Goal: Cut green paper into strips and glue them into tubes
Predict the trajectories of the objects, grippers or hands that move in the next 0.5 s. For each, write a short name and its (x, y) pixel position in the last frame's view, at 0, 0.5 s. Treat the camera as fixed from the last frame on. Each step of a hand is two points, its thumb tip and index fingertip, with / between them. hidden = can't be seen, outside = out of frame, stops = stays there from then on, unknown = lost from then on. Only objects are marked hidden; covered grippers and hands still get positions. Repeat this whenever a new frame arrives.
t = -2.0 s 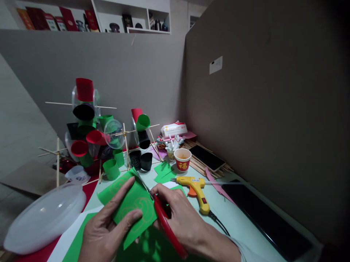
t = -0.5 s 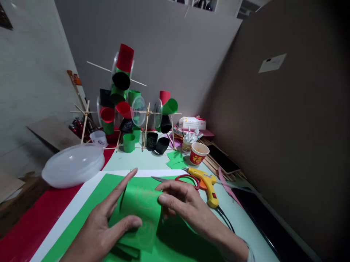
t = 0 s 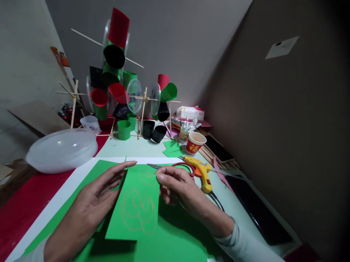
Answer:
green paper strip with gold drawings: (137, 204) (130, 200)
left hand: (126, 183)/(131, 165) (131, 185)/(127, 172)
right hand: (154, 174)/(157, 182) (148, 200)/(146, 169)

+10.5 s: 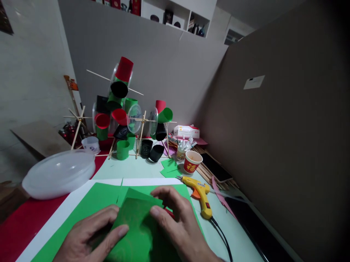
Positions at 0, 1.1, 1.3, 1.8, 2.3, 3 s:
green paper strip with gold drawings: (134, 227) (131, 231) (123, 241) (116, 253) (116, 247) (117, 248)
right hand: (149, 210)/(152, 198) (147, 209)/(153, 217) (143, 218)/(148, 224) (133, 229)/(138, 225) (139, 223)/(138, 211) (141, 217)/(142, 220)

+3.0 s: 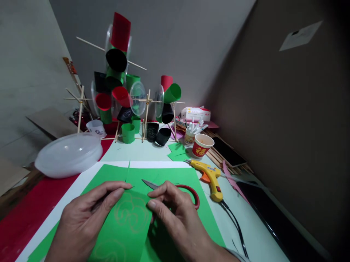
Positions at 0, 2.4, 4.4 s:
red-handled scissors: (174, 191) (167, 195) (179, 186)
green paper strip with gold drawings: (125, 227) (99, 206) (136, 212)
left hand: (122, 190)/(125, 188) (109, 181)/(108, 168) (125, 187)/(119, 182)
right hand: (148, 200)/(149, 202) (152, 221)/(157, 179) (156, 198)/(168, 176)

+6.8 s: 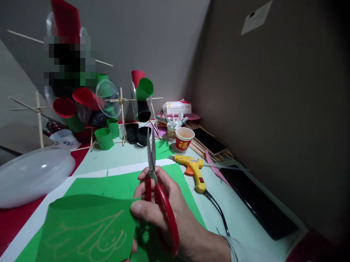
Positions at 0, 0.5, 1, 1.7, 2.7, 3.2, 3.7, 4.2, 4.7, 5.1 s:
red-handled scissors: (156, 188) (141, 217) (137, 198) (128, 213) (124, 231) stops
green paper strip with gold drawings: (90, 230) (101, 245) (103, 238) (63, 231) (68, 243) (73, 242) (69, 244) (75, 243) (73, 247) (72, 249)
right hand: (121, 218)/(140, 180) (106, 250)/(135, 192) (106, 220)/(138, 185) (102, 246)/(135, 212) outside/(133, 238) (106, 258)/(132, 235) unknown

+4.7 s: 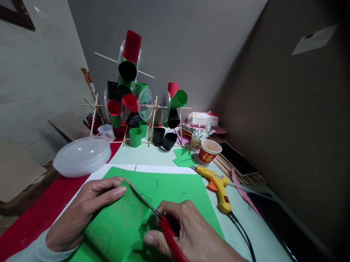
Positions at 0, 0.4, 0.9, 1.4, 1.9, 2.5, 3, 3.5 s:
red-handled scissors: (164, 222) (164, 224) (162, 223) (163, 226) (173, 206) (184, 179) (187, 177) (187, 177)
green paper strip with gold drawings: (119, 222) (119, 224) (123, 226) (124, 229) (125, 229) (120, 209) (131, 200) (133, 203)
left hand: (131, 185)/(128, 189) (134, 186)/(129, 194) (139, 190)/(130, 201) (138, 192)/(133, 196) (140, 195)/(136, 198) (131, 187)/(124, 181) (131, 188)/(126, 177) (130, 191)/(126, 174)
right hand: (141, 240)/(170, 237) (145, 235)/(170, 241) (141, 239)/(166, 239) (148, 229)/(166, 245) (151, 207)/(173, 221) (187, 185)/(183, 180) (149, 199)/(148, 199) (152, 201)/(148, 200)

